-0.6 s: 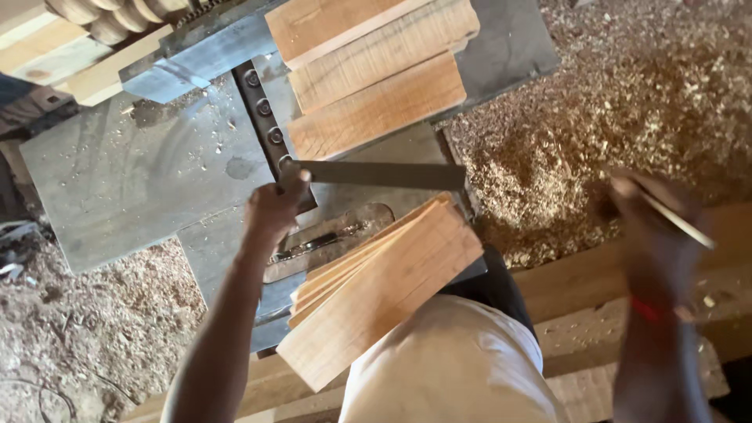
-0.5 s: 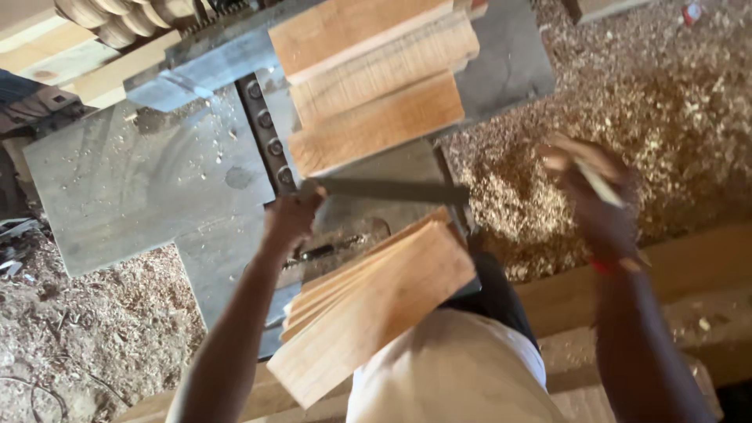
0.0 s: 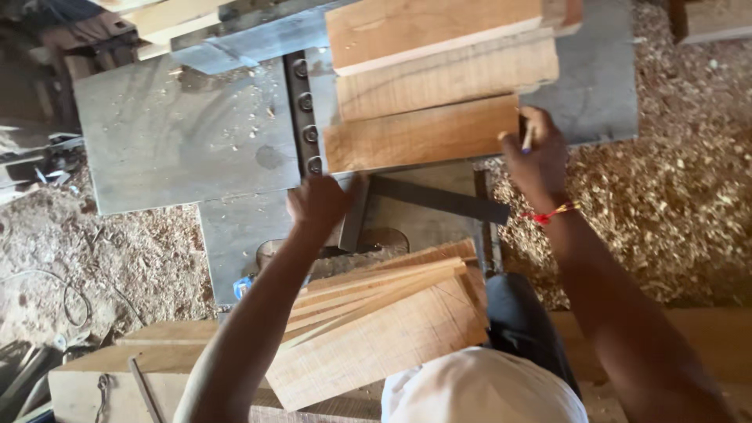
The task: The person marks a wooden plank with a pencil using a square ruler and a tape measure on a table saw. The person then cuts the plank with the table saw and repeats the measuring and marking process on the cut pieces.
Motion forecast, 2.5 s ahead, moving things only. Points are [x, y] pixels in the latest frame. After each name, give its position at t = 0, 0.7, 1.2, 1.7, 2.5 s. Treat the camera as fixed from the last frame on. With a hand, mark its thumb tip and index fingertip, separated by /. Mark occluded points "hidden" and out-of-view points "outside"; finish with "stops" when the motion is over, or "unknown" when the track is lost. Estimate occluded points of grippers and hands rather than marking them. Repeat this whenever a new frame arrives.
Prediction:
pencil: [528, 137] [596, 262] [586, 373] [562, 384] [518, 406]
wooden plank: [423, 134] [361, 264] [360, 353] stops
blue tape measure: [243, 287] [243, 287] [243, 287] [264, 275] [263, 408]
left hand: [356, 172]/[332, 194] [227, 303]/[237, 311] [275, 415]/[268, 413] [276, 281]/[263, 257] [295, 393]/[274, 374]
right hand: [499, 132]/[517, 107] [546, 249]/[534, 225] [563, 360]/[558, 333] [572, 321]/[594, 294] [436, 378]/[442, 358]

